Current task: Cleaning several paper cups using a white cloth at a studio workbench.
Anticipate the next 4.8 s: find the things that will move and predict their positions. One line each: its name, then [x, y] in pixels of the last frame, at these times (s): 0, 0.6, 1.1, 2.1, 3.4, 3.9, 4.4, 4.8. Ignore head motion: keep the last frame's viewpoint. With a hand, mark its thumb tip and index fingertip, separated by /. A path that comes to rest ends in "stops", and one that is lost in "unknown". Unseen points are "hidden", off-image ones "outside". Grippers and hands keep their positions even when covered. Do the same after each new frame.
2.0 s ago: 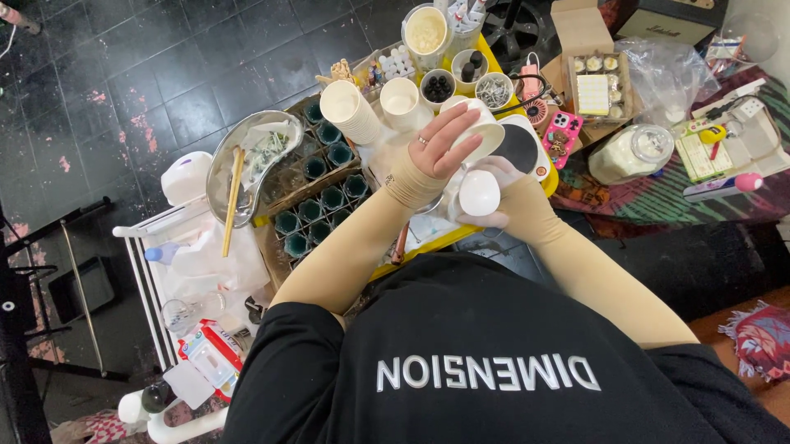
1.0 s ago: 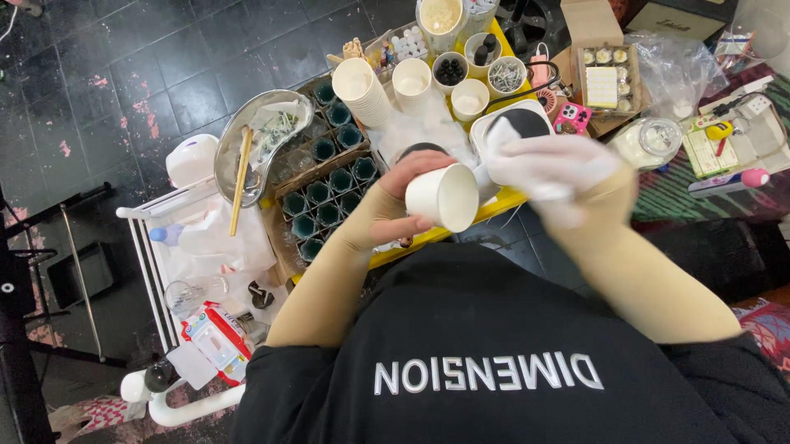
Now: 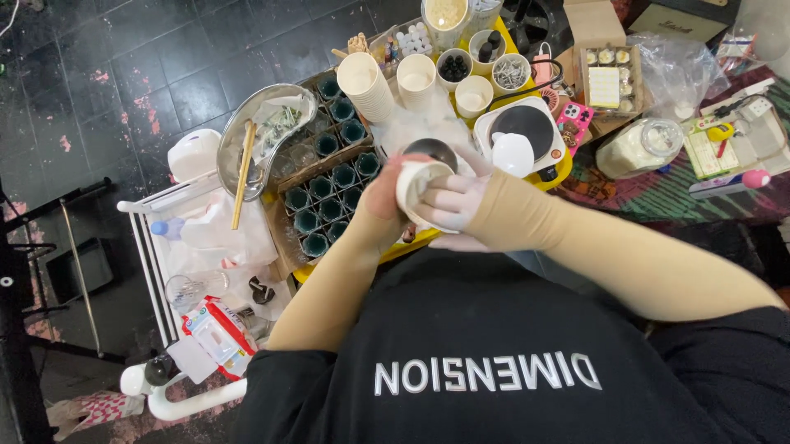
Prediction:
white paper cup: [422, 192] [407, 189] [409, 186] [439, 223] [467, 199] [356, 67] [364, 73] [364, 73]
white cloth: [426, 192] [414, 204] [434, 212] [466, 210] [478, 241] [515, 227] [540, 236] [562, 201]
left hand: [381, 149]/[423, 151] [356, 164]/[402, 154] [412, 221]/[391, 166] [410, 213]/[417, 171] [445, 203]/[457, 218] [350, 101]/[359, 89] [436, 108]/[436, 72] [429, 98]/[426, 94]
right hand: [438, 241]/[416, 200] [426, 251]/[399, 207] [431, 232]/[418, 208] [462, 247]/[452, 216] [486, 172]/[446, 180] [532, 198]/[496, 215] [549, 212]/[546, 240] [540, 200]/[553, 211]

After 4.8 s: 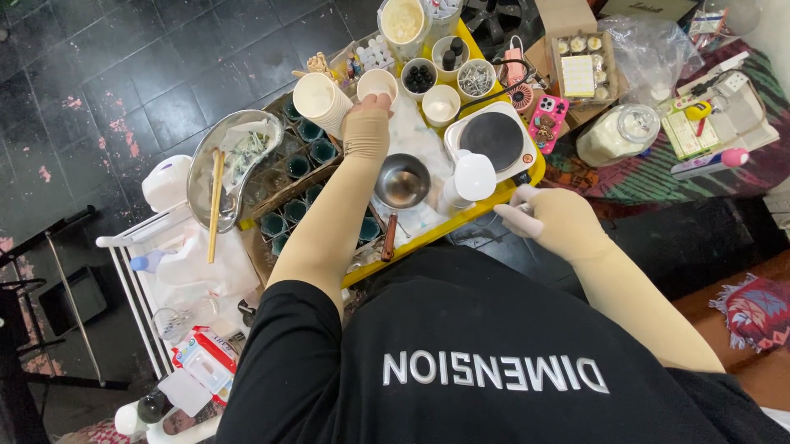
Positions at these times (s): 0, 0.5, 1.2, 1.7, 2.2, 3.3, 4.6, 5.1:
white paper cup: [377, 86] [406, 126] [432, 126] [390, 180] [391, 214] [380, 209] [379, 236] [380, 234]
white cloth: [521, 212] hidden hidden [543, 216] [435, 205] [389, 211] [372, 240] [372, 238]
white spray bottle: [467, 183] [457, 187] [449, 187] [456, 188] stops
left hand: [388, 112]/[385, 108] [409, 140]/[407, 122] [433, 147]/[434, 129] [413, 206]/[353, 151] [400, 236]/[399, 179] [353, 180]/[386, 185] [353, 190]/[404, 206] [338, 202]/[389, 204]
right hand: [498, 213]/[514, 222] [443, 220]/[457, 135] [434, 214]/[439, 145] [540, 222]/[521, 188] [420, 224]/[406, 212] [396, 276]/[375, 236] [388, 269]/[367, 263] [381, 280]/[366, 257]

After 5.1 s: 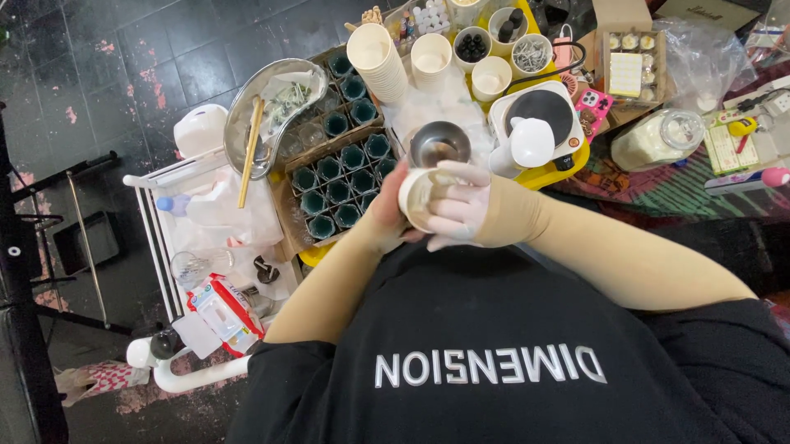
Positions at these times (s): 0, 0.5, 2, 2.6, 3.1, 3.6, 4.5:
white paper cup: [425, 199] [450, 212] [365, 46] [376, 53] stops
white paper cup: [431, 55] [431, 55] [431, 55] [431, 55] [460, 44] [503, 99] [475, 121]
white cloth: [427, 195] [457, 187] [520, 225] [582, 235] hidden hidden [584, 182]
left hand: [389, 160]/[439, 169] [440, 228]/[421, 197] [380, 71]/[381, 60] [440, 103]/[454, 66] [457, 79]/[451, 73] [479, 132]/[502, 100] [472, 155]/[435, 78]
right hand: [430, 239]/[420, 212] [447, 217]/[441, 187] [538, 243]/[500, 206] [583, 227]/[558, 227] [522, 192]/[555, 123] [493, 185]/[507, 132] [574, 193]/[584, 136]

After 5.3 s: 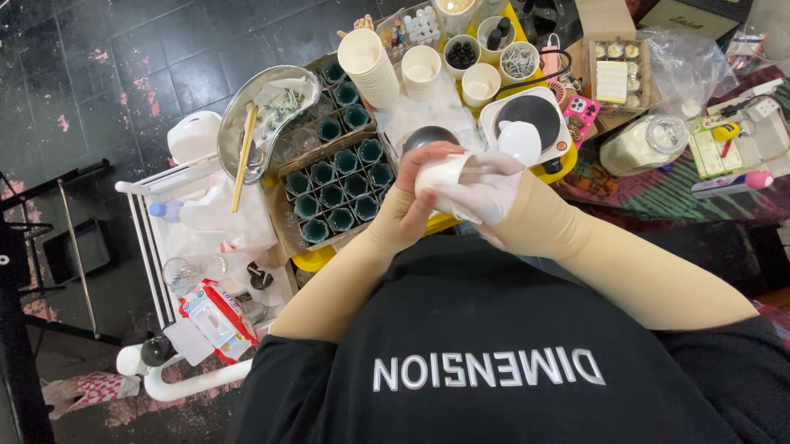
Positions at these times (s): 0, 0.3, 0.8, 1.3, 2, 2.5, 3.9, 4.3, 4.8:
white paper cup: [442, 180] [419, 168] [429, 179] [424, 189] [429, 200] [417, 217] [448, 193] [362, 65] [365, 61]
white cloth: [475, 191] [453, 185] [430, 182] [423, 193] [431, 206] [422, 225] [455, 235] [487, 210] [541, 219]
left hand: [446, 194]/[454, 156] [423, 195]/[409, 151] [414, 152]/[440, 157] [404, 151]/[430, 156] [395, 158]/[452, 171] [415, 187]/[441, 193] [443, 211]/[451, 225] [370, 99]/[381, 86] [419, 96]/[405, 53]
right hand: [471, 218]/[428, 189] [460, 211]/[452, 126] [439, 248]/[417, 198] [446, 222]/[412, 224] [446, 236]/[420, 245] [443, 252]/[419, 251] [470, 230]/[419, 179] [498, 223]/[469, 173] [556, 228]/[539, 199]

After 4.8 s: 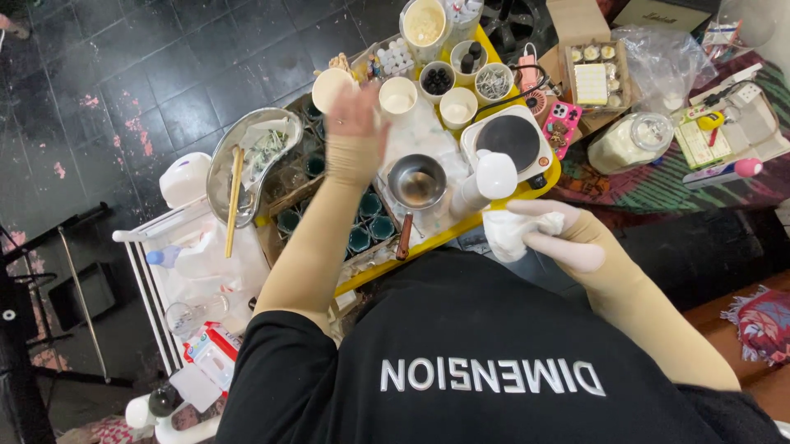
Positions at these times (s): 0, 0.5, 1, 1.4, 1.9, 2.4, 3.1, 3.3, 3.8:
white paper cup: [397, 96] [397, 99] [412, 121] [434, 126] [442, 121] [415, 186] [382, 218] [363, 215] [383, 213]
white cloth: [513, 232] [537, 224] hidden hidden hidden [553, 174] [428, 214] [409, 221] [399, 217]
white spray bottle: [485, 181] [485, 181] [480, 184] [460, 187] [461, 180] [486, 174] stops
left hand: [387, 118]/[367, 80] [403, 120]/[414, 96] [425, 141]/[420, 108] [435, 154]/[448, 108] [452, 143]/[460, 107] [434, 220]/[392, 146] [406, 246]/[382, 187] [387, 244]/[371, 191] [361, 187]/[401, 186]
right hand: [529, 240]/[510, 212] [540, 215]/[528, 191] [470, 217]/[489, 132] [450, 211]/[454, 156] [457, 197]/[455, 149] [563, 194]/[561, 129] [427, 229]/[409, 219] [424, 242]/[388, 215] [402, 258]/[390, 236]

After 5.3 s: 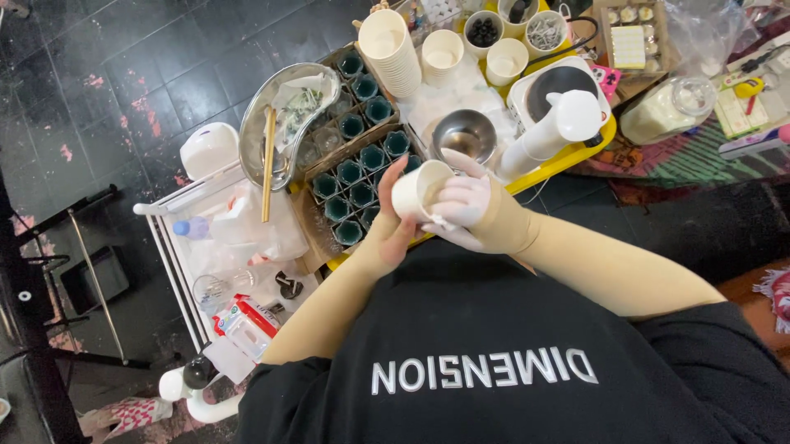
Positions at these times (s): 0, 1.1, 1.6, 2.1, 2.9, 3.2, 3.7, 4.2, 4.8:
white paper cup: [421, 191] [440, 202] [459, 212] [483, 170] [501, 160] [535, 180] [455, 124] [361, 48] [384, 57]
white cloth: [438, 210] [458, 213] [501, 217] [564, 148] [584, 131] [529, 134] [571, 160] [618, 184] [575, 171]
left hand: [411, 216]/[414, 162] [412, 187]/[469, 214] [452, 180]/[499, 185] [516, 192]/[474, 134] [535, 183]/[530, 178] [562, 206]/[561, 193] [503, 167]/[496, 170] [387, 58]/[381, 55] [456, 92]/[462, 65]
right hand: [430, 236]/[432, 223] [462, 240]/[454, 229] [513, 259]/[515, 234] [569, 180]/[549, 168] [600, 186]/[594, 167] [571, 195]/[549, 146] [607, 174]/[567, 142] [648, 161]/[627, 159] [564, 159]/[567, 112]

